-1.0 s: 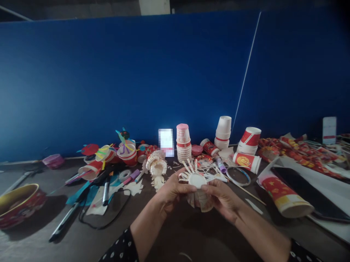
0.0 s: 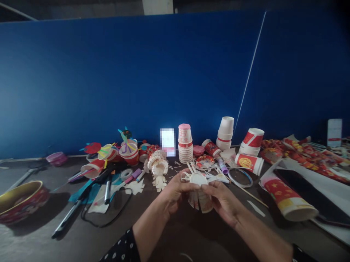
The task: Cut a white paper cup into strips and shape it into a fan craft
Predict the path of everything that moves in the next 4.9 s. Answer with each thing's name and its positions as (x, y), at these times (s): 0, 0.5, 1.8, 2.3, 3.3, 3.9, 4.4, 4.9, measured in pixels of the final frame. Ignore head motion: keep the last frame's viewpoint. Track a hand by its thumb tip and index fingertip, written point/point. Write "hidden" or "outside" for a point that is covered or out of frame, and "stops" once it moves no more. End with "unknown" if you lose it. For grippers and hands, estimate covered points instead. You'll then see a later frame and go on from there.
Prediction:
left hand: (201, 188)/(200, 168) (202, 188)/(198, 167) (195, 187)/(192, 166) (199, 188)/(194, 165) (200, 192)/(194, 168) (186, 167)/(184, 164) (195, 174)/(193, 193) (195, 181)/(191, 186)
right hand: (201, 185)/(195, 185) (199, 187)/(196, 188) (200, 192)/(198, 193) (202, 191)/(200, 191) (199, 189)/(201, 189) (200, 191)/(200, 192) (200, 190)/(196, 191) (198, 193)/(197, 195)

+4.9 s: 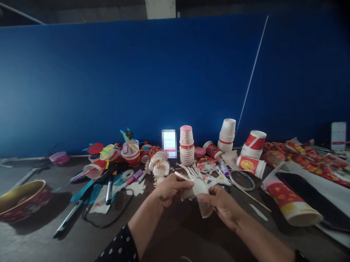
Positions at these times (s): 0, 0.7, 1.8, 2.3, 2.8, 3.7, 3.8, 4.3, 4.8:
white paper cup cut into strips: (200, 190) (201, 192) (202, 193) (202, 195) (202, 195) (203, 197) stops
left hand: (197, 183)/(192, 188) (197, 188)/(192, 186) (201, 187)/(195, 186) (199, 185)/(195, 185) (198, 187)/(196, 185) (202, 187)/(196, 190) (200, 182)/(196, 188) (201, 189)/(201, 183) (204, 190)/(199, 189)
right hand: (199, 195)/(198, 198) (203, 185)/(199, 194) (204, 184)/(201, 186) (203, 183)/(199, 187) (201, 184)/(197, 186) (201, 185)/(200, 186) (203, 184)/(201, 186) (205, 182)/(202, 186) (202, 186)/(202, 184)

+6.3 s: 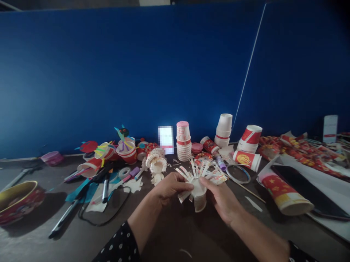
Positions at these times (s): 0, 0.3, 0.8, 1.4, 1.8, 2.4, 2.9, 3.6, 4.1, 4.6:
left hand: (196, 186)/(192, 189) (191, 184)/(190, 185) (192, 184)/(189, 186) (189, 187)/(189, 188) (190, 186)/(191, 182) (191, 190)/(193, 181) (190, 189)/(193, 178) (189, 190)/(192, 181) (190, 187)/(191, 179) (191, 189)/(193, 177)
right hand: (202, 175)/(197, 171) (203, 177)/(198, 177) (200, 179)/(199, 181) (201, 178)/(195, 179) (201, 183)/(195, 178) (199, 180)/(195, 176) (199, 182)/(194, 175) (201, 184)/(196, 176) (200, 183)/(195, 175) (197, 183)/(193, 179)

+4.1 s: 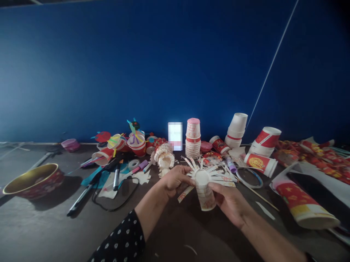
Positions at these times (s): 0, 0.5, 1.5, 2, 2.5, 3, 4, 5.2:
left hand: (200, 185)/(200, 178) (200, 187)/(202, 176) (203, 188)/(201, 180) (201, 187)/(203, 177) (205, 191)/(206, 178) (202, 186)/(200, 176) (200, 189)/(201, 180) (200, 176)/(198, 176)
right hand: (210, 182)/(204, 174) (207, 182)/(202, 177) (205, 186)/(201, 180) (203, 186)/(199, 183) (202, 187)/(200, 175) (206, 183)/(200, 171) (207, 185)/(202, 173) (207, 180)/(200, 177)

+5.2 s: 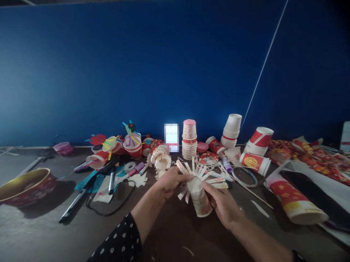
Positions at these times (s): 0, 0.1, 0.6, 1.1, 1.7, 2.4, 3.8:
left hand: (196, 177)/(195, 177) (197, 178)/(195, 176) (200, 180)/(199, 177) (201, 182)/(200, 173) (200, 180)/(200, 172) (198, 184)/(200, 176) (200, 185)/(200, 177)
right hand: (203, 180)/(196, 177) (203, 179)/(198, 177) (203, 182)/(200, 181) (202, 182)/(198, 180) (202, 180)/(197, 180) (201, 185)/(198, 183) (202, 187)/(199, 184)

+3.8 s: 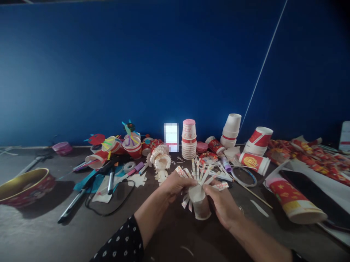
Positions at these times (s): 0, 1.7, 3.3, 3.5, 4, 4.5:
left hand: (200, 185)/(200, 177) (197, 183)/(193, 184) unknown
right hand: (201, 187)/(199, 184) (203, 182)/(202, 182) (202, 182)/(198, 175) (203, 181)/(198, 173) (202, 182)/(197, 176) (203, 180)/(199, 181)

